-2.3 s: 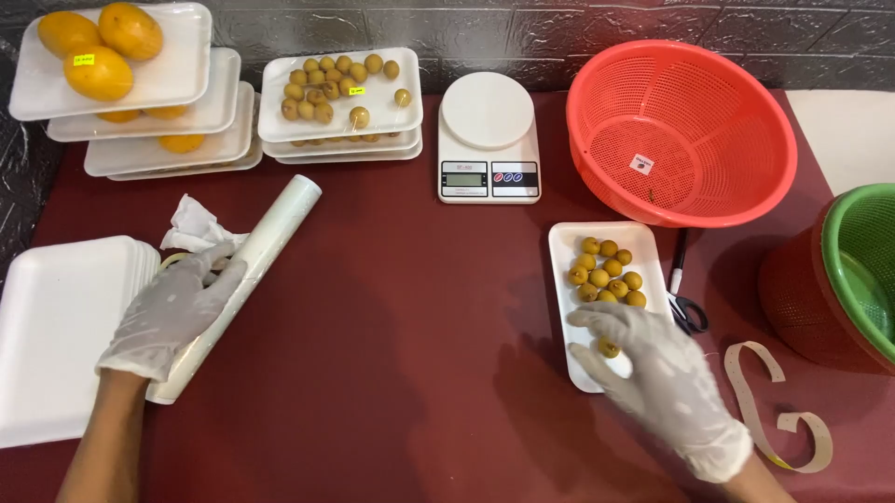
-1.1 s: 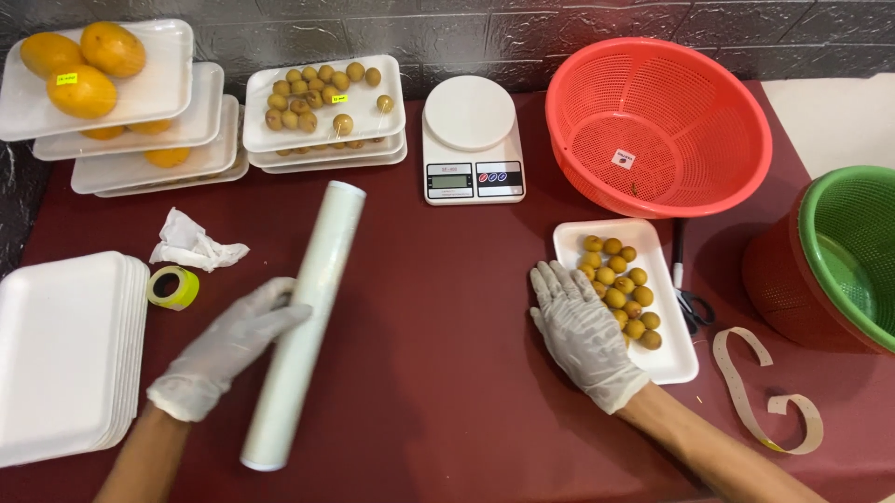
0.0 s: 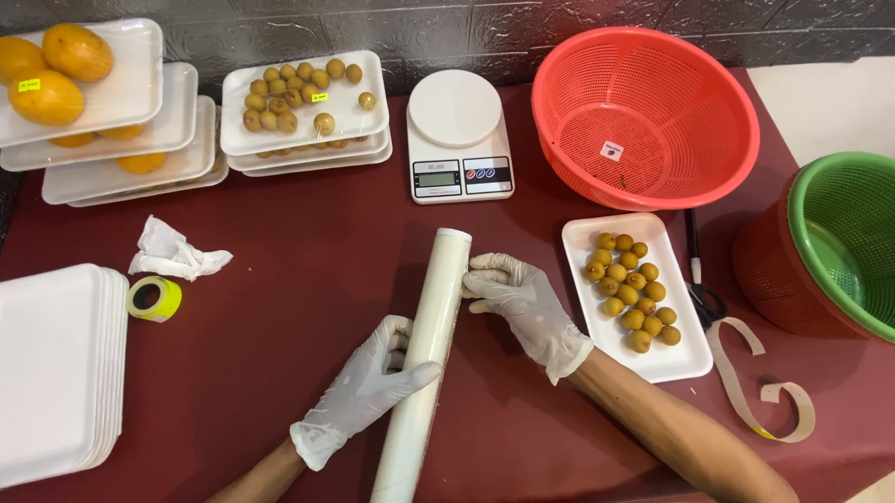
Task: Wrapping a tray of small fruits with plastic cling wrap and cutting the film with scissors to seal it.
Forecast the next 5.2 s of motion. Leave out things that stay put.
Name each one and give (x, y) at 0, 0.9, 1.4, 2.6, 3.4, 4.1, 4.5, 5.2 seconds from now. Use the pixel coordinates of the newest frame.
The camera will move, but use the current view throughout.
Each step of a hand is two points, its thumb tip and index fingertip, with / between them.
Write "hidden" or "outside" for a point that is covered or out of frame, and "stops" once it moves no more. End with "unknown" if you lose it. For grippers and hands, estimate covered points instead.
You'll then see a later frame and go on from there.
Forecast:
roll of cling wrap: (422, 370) (293, 340) (427, 369) (438, 365) stops
left hand: (436, 368)/(426, 344) (377, 335)/(357, 317) (409, 369)/(406, 387) (450, 388)/(429, 302) (452, 390)/(429, 304) (451, 386)/(428, 304) (452, 388)/(429, 305) (444, 381)/(427, 305)
right hand: (466, 280)/(464, 271) (483, 270)/(463, 274) (479, 275)/(441, 270) (485, 281)/(481, 268) (481, 284)/(480, 274) (475, 296)/(476, 281) (480, 302)/(474, 282) (500, 264)/(481, 266)

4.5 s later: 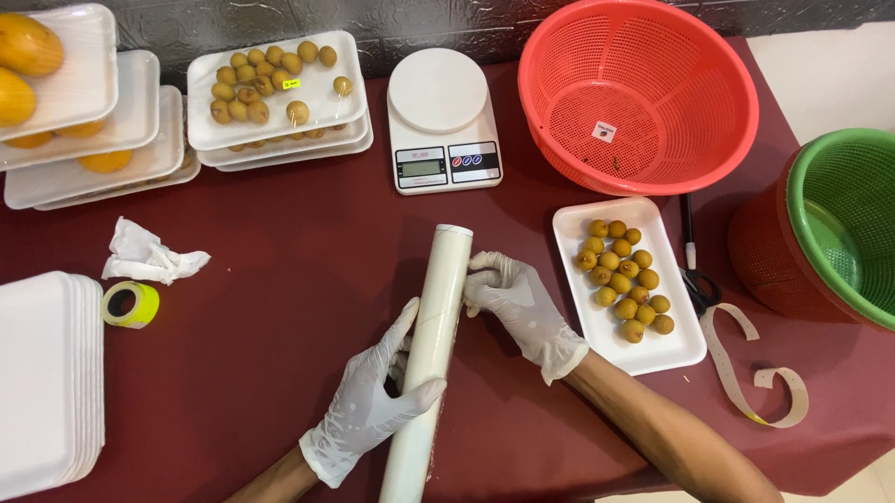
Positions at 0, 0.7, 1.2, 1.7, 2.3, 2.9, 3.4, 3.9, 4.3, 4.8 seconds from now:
roll of cling wrap: (427, 366) (423, 364) (421, 364) (406, 355) (395, 350) (389, 329) (364, 316) (359, 312) (350, 315) (411, 361)
left hand: (441, 385)/(416, 300) (432, 380)/(414, 300) (428, 381)/(413, 300) (415, 364)/(392, 286) (397, 348)/(380, 279) (389, 335)/(360, 268) (352, 310)/(343, 250) (347, 307)/(331, 248) (332, 293)/(346, 255) (407, 369)/(427, 318)
right hand: (468, 296)/(461, 274) (488, 256)/(468, 258) (480, 267)/(478, 259) (441, 313)/(433, 306) (442, 306)/(438, 312) (420, 349)/(419, 348) (420, 350)/(400, 347) (416, 381)/(417, 369) (421, 361)/(415, 349) (482, 259)/(452, 264)

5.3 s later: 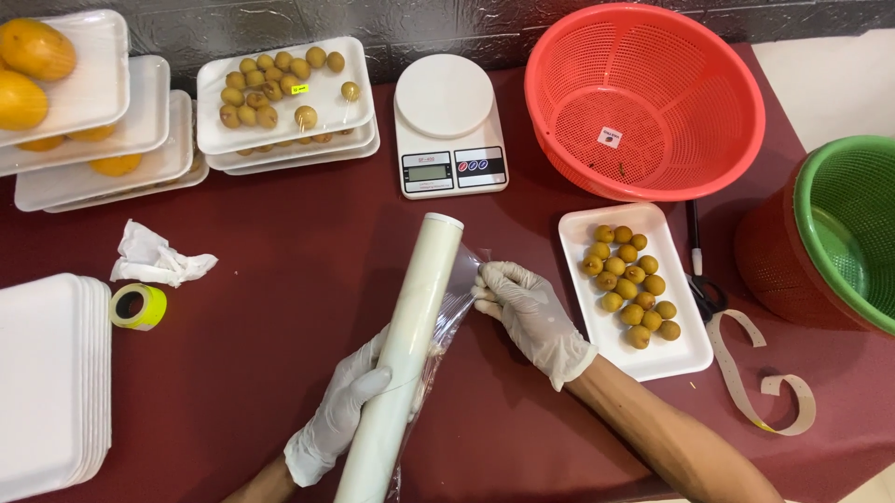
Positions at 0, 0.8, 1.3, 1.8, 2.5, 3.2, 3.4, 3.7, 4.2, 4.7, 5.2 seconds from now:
roll of cling wrap: (403, 361) (386, 355) (365, 336) (358, 330) (337, 320) (332, 334) (357, 345) (400, 363) (372, 351) (356, 350) (335, 337)
left hand: (392, 371)/(423, 327) (375, 347)/(399, 314) (372, 329)/(392, 307) (360, 317)/(381, 291) (320, 297)/(351, 284) (302, 309)/(364, 295) (334, 330)/(393, 318) (380, 357)/(424, 339) (350, 340)/(405, 329) (348, 338)/(388, 311) (321, 316)/(372, 291)
right hand: (489, 271)/(481, 278) (429, 339)/(421, 344) (439, 322)/(437, 333) (409, 387)/(409, 377) (424, 347)/(426, 349) (426, 359)/(418, 350) (458, 302)/(431, 294) (479, 278)/(449, 271) (492, 267)/(493, 276) (465, 299)/(429, 290) (418, 367)/(416, 364)

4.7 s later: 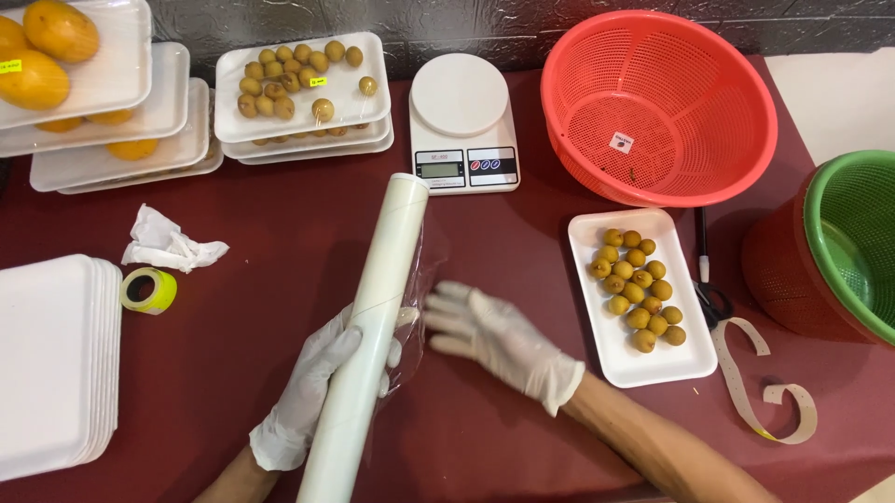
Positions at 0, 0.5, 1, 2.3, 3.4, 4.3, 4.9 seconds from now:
roll of cling wrap: (366, 342) (346, 329) (362, 327) (389, 350) (343, 329) (406, 255) (391, 226)
left hand: (360, 329)/(398, 306) (335, 306)/(384, 285) (354, 296)/(393, 283) (379, 365)/(427, 337) (330, 315)/(380, 294) (422, 230)/(434, 244) (399, 205)/(420, 217)
right hand: (475, 297)/(438, 287) (426, 362)/(424, 360) (439, 341)/(445, 341) (500, 270)/(496, 272) (517, 246)/(493, 236) (481, 289)/(411, 298) (451, 313)/(439, 314)

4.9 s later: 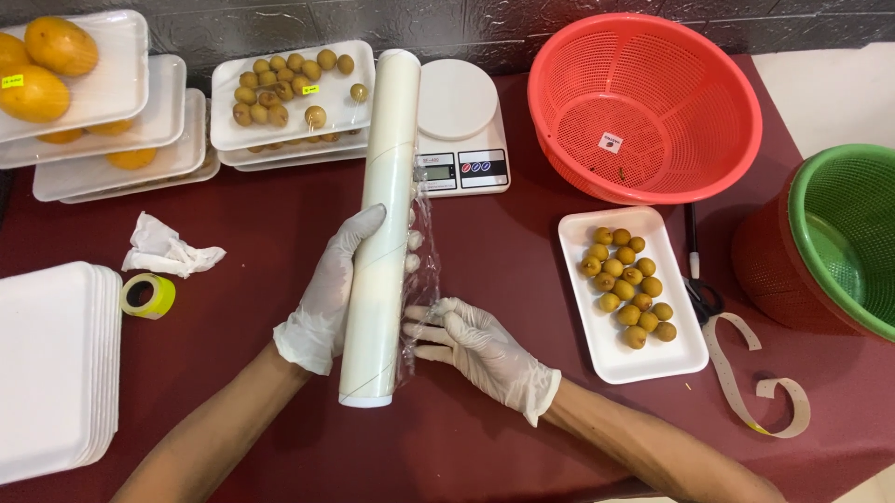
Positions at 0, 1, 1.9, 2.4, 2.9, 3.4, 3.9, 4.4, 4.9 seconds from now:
roll of cling wrap: (382, 228) (366, 203) (352, 280) (380, 332) (352, 310) (324, 278) (366, 222) (442, 207) (355, 200)
left hand: (388, 207)/(410, 219) (359, 194)/(380, 203) (351, 269)/(389, 275) (377, 324)/(430, 329) (355, 281)/(379, 257) (314, 258)/(345, 232) (379, 208)/(403, 187) (460, 200)/(482, 164) (371, 199)/(383, 171)
right hand: (443, 312)/(432, 313) (459, 306)/(482, 289) (491, 265)/(458, 255) (510, 252)/(434, 267) (503, 252)/(496, 258) (516, 247)/(478, 241) (462, 297)/(412, 295) (471, 308)/(405, 297) (453, 322)/(449, 311)

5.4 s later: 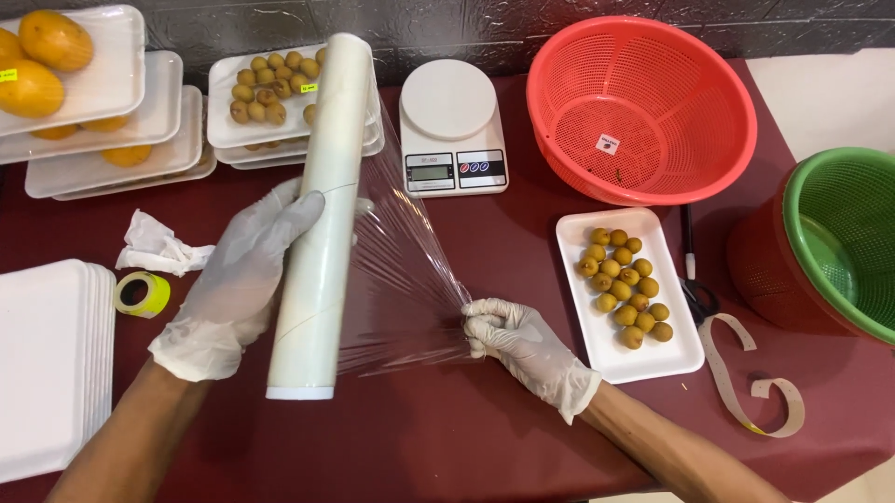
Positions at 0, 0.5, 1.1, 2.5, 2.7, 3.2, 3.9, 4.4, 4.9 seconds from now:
roll of cling wrap: (324, 217) (328, 228) (377, 261) (344, 337) (352, 335) (348, 329) (347, 329) (353, 328) (345, 325)
left hand: (322, 197)/(349, 182) (327, 228)/(366, 205) (406, 275)/(423, 188) (359, 341)/(343, 288) (367, 341)/(348, 291) (367, 336)/(334, 288) (365, 334)/(352, 295) (364, 331)/(319, 287) (360, 333)/(313, 282)
right hand: (472, 329)/(465, 315) (478, 347)/(471, 337) (482, 272)/(436, 287) (500, 306)/(496, 277) (507, 302)/(517, 257) (480, 399)/(483, 379) (492, 418)/(491, 373) (471, 366)/(462, 243) (480, 341)/(473, 221)

